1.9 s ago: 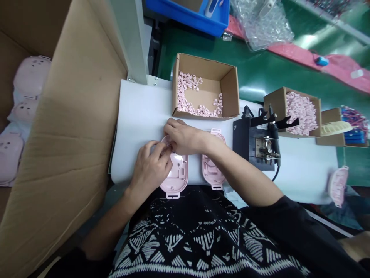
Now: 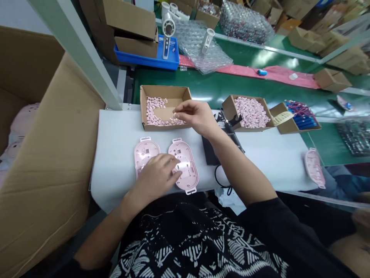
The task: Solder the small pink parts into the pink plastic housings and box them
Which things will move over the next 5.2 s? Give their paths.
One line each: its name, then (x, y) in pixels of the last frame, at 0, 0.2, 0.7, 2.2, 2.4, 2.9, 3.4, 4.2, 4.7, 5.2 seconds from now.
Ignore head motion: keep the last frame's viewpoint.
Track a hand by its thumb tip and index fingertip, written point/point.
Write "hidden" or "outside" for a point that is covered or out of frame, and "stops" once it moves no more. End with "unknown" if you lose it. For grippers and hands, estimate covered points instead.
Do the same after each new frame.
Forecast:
small pink plastic part: (175, 115) (171, 131) (172, 144) (175, 131) (186, 138) (174, 152) hidden hidden hidden hidden
left hand: (180, 169)/(179, 160) (170, 148)/(161, 127) (176, 152)/(173, 142) (179, 137)/(178, 141) (185, 139)/(185, 139) (172, 155)/(172, 153) (171, 156)/(169, 155) (176, 158)/(175, 158) (174, 157)/(177, 155) (165, 165)/(166, 161)
right hand: (176, 118)/(176, 114) (174, 133)/(174, 125) (177, 145)/(181, 140) (186, 144)/(184, 132) (189, 141)/(185, 135) (178, 151)/(176, 152) (180, 154)/(172, 153) (180, 147)/(172, 143) (181, 147)/(174, 143) (182, 145)/(176, 143)

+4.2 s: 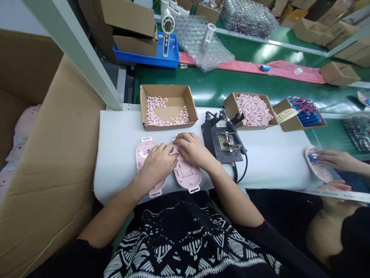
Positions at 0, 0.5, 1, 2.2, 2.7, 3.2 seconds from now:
soldering iron: (232, 130) (232, 130) (232, 130) (232, 130) (269, 128) (220, 144)
left hand: (177, 159)/(175, 158) (175, 157)/(177, 156) (165, 166)/(166, 161) (180, 135)/(178, 136) (179, 151)/(178, 149) (182, 160)/(181, 154)
right hand: (180, 147)/(173, 143) (181, 147)/(174, 143) (182, 145)/(176, 143) (244, 135)/(246, 126) (271, 143)/(262, 133) (225, 157)/(222, 146)

